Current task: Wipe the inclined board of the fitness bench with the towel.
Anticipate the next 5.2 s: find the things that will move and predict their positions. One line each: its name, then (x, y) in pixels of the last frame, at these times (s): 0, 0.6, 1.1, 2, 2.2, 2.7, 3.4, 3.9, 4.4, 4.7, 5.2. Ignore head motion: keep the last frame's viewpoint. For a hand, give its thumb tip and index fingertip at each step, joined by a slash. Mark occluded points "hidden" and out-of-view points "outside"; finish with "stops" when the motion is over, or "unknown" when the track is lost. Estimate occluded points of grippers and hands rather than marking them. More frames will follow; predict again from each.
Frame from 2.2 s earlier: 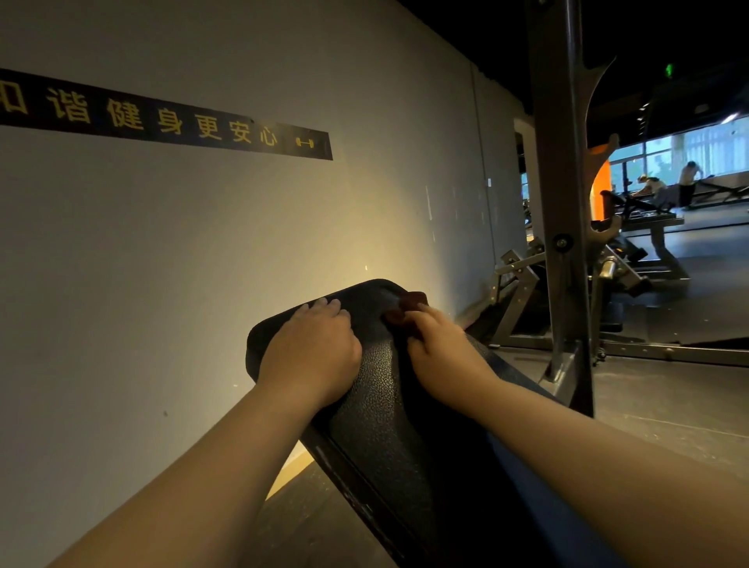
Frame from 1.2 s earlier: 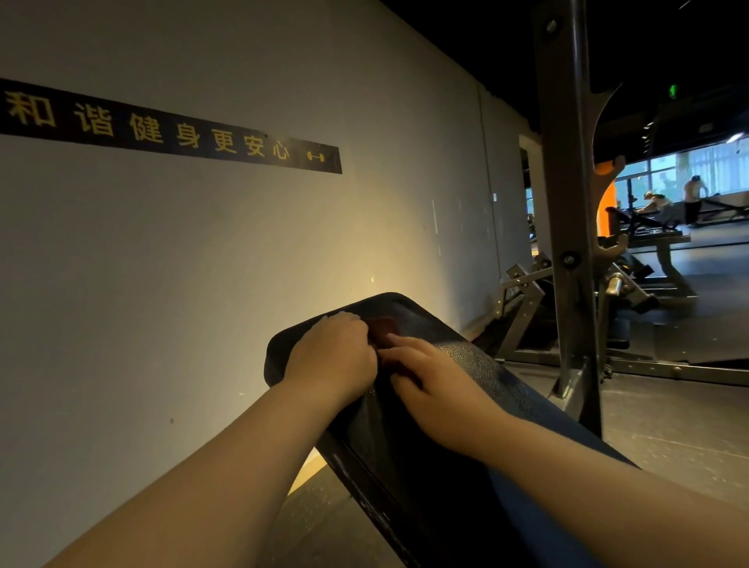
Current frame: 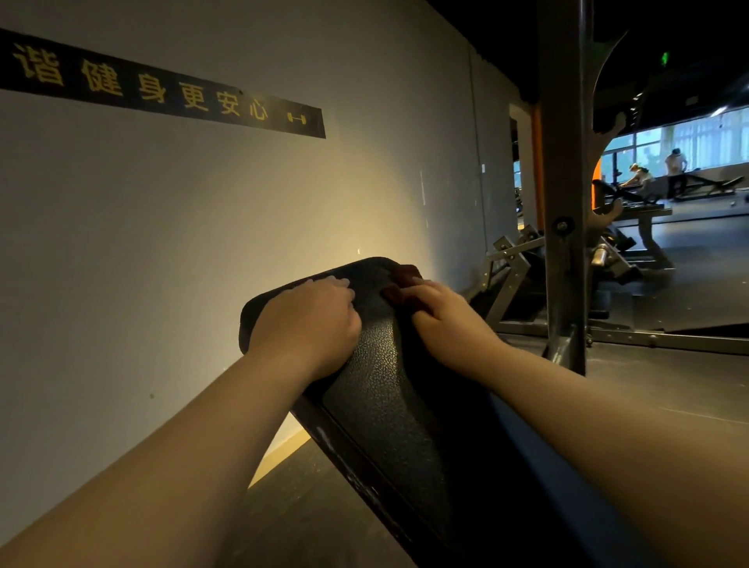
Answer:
small dark red towel: (401, 283) (361, 281) (359, 261) (378, 251) (329, 264) (339, 274) (384, 255) (373, 257) (364, 290) (404, 302) (388, 326)
left hand: (351, 299)/(357, 281) (338, 296)/(344, 285) (336, 298)/(339, 294) (329, 297)/(327, 311) (323, 292)/(326, 299) (326, 296)/(328, 300) (327, 296)/(327, 286) (324, 298)/(325, 288) (325, 299)/(326, 291) (335, 311)/(332, 280) (367, 349)/(368, 315)
right hand: (418, 310)/(394, 288) (386, 307)/(359, 286) (388, 281)/(365, 267) (390, 268)/(374, 256) (358, 295)/(330, 274) (372, 302)/(342, 283) (398, 270)/(379, 258) (386, 283)/(368, 263) (390, 328)/(359, 300) (427, 332)/(403, 306) (408, 383)/(378, 344)

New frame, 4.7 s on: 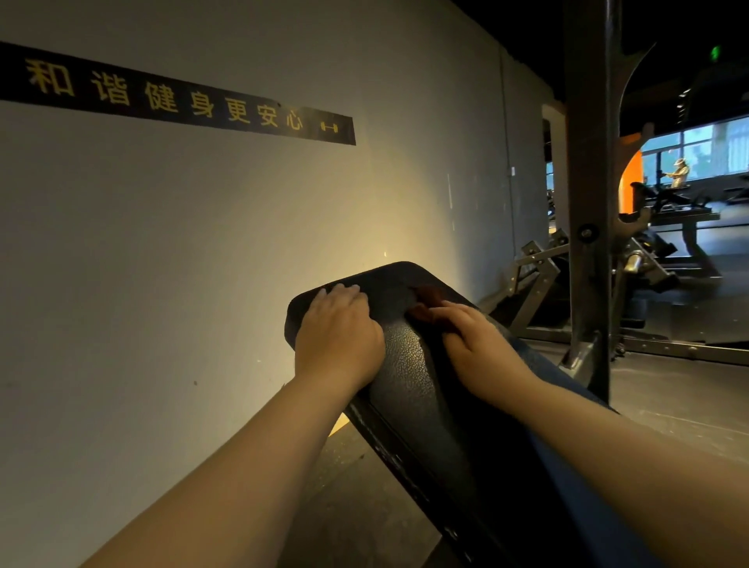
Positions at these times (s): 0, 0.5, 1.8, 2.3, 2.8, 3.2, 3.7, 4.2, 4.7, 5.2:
small dark red towel: (426, 303) (411, 324) (455, 361) (440, 358) (475, 381) (463, 385) (497, 338) (469, 308) (467, 308) (520, 355)
left hand: (366, 309)/(362, 283) (393, 342)/(394, 314) (490, 436)/(485, 373) (452, 418)/(451, 388) (504, 455)/(500, 411) (413, 352)/(425, 328) (443, 361)/(438, 324) (442, 357)/(446, 325) (439, 354)/(447, 324) (445, 362)/(453, 330)
right hand: (446, 331)/(425, 307) (428, 373)/(402, 339) (498, 401)/(473, 373) (509, 412)/(484, 380) (517, 408)/(487, 379) (447, 422)/(455, 369) (504, 367)/(498, 333) (464, 330)/(451, 309) (466, 335)/(464, 308) (535, 394)/(523, 361)

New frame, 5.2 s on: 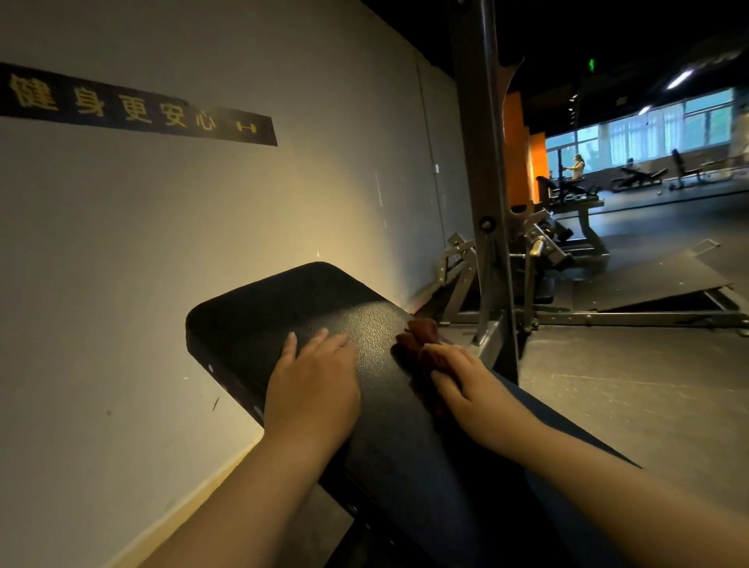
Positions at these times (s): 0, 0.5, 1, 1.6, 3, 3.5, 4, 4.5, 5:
small dark red towel: (420, 341) (502, 395) (579, 507) (531, 533) hidden hidden hidden (262, 443) (244, 420)
left hand: (347, 355)/(357, 325) (431, 415)/(424, 373) (432, 432)/(425, 396) (457, 498)/(445, 453) unknown
right hand: (433, 374)/(424, 346) (521, 426)/(506, 394) (584, 553)/(571, 536) outside unknown

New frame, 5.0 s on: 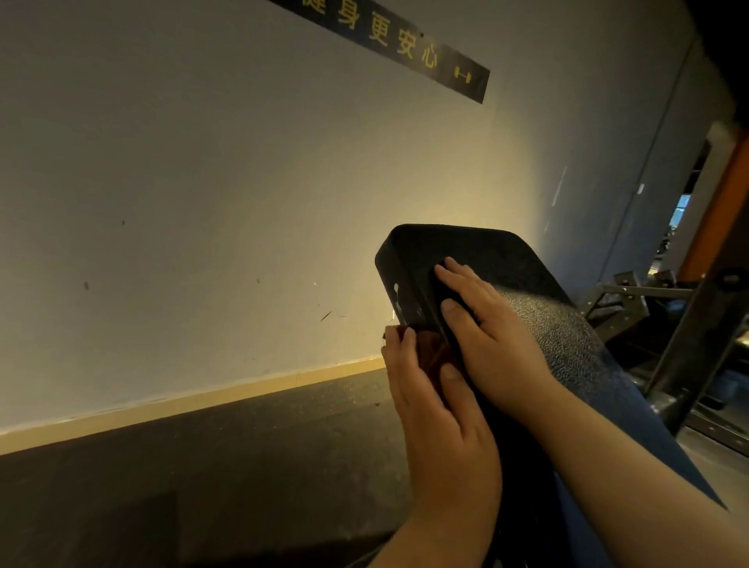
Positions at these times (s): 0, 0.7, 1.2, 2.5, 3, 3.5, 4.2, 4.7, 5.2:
small dark red towel: (426, 349) (392, 269) (391, 269) (389, 256) (397, 272) (396, 291) (388, 271) (386, 273) (375, 258)
left hand: (443, 362)/(409, 317) (395, 272)/(381, 247) (396, 275)/(385, 248) (391, 261)/(379, 235) (402, 280)/(385, 247) (414, 291)/(389, 267) (408, 280)/(395, 255) (393, 271)/(394, 254) (388, 261)/(383, 242)
right hand: (447, 297)/(435, 261) (444, 297)/(435, 261) (448, 297)/(436, 263) (445, 295)/(435, 257) (447, 297)/(438, 259) (446, 295)/(439, 257) (449, 296)/(441, 257) (436, 299)/(426, 261) (426, 297)/(416, 251)

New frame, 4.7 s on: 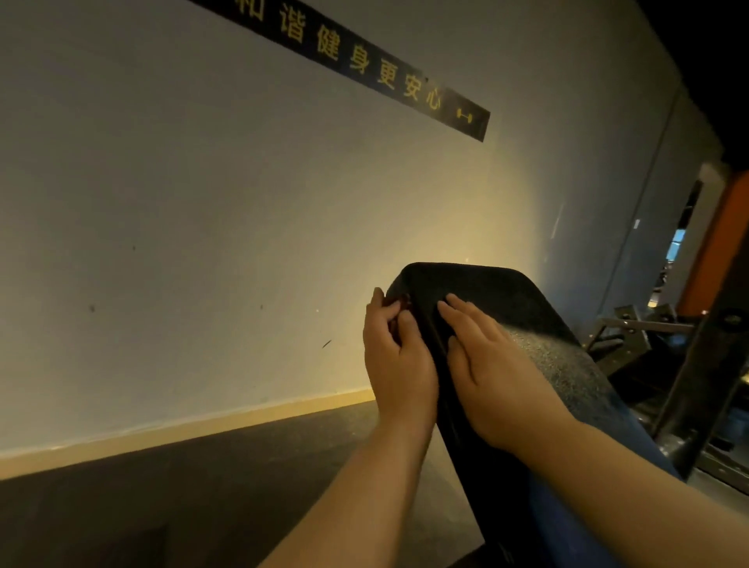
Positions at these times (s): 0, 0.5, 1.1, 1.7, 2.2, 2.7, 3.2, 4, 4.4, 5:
small dark red towel: (399, 310) (388, 295) (399, 316) (400, 298) (398, 277) (400, 295) (408, 324) (397, 306) (397, 311) (410, 352)
left hand: (405, 309)/(407, 293) (401, 298)/(395, 279) (406, 317)/(400, 301) (403, 299)/(398, 283) (398, 285)/(389, 261) (405, 304)/(394, 276) (416, 333)/(410, 299) (402, 314)/(395, 289) (404, 317)/(392, 287) (431, 374)/(418, 330)

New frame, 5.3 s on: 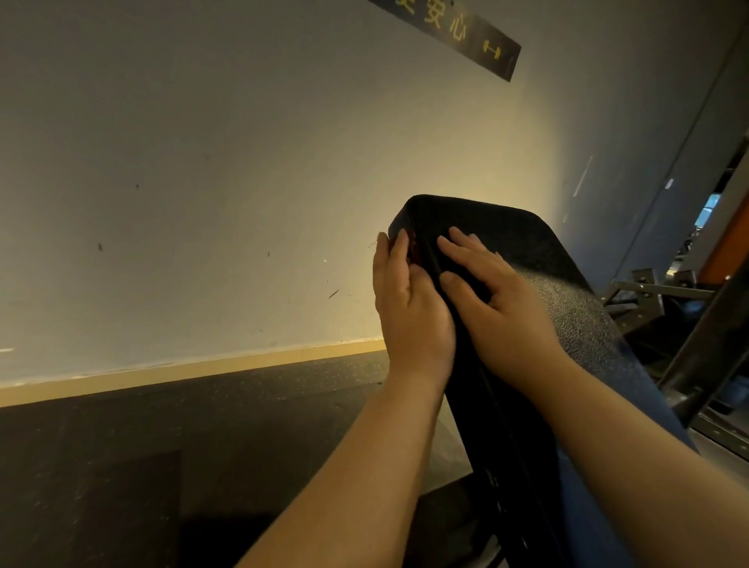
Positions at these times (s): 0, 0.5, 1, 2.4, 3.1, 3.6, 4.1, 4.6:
small dark red towel: (410, 247) (412, 248) (399, 272) (417, 296) (427, 295) (427, 289) (426, 297) (425, 287)
left hand: (411, 262)/(403, 223) (416, 263)/(406, 223) (435, 293)/(413, 247) (444, 325)/(434, 278) (437, 314)/(426, 272) (435, 309)/(422, 267) (441, 318)/(425, 272) (438, 310)/(424, 265)
right hand: (447, 273)/(439, 234) (448, 272)/(439, 235) (451, 271)/(439, 235) (457, 271)/(444, 239) (458, 270)/(443, 238) (458, 272)/(445, 240) (459, 272)/(444, 240) (465, 321)/(454, 272)

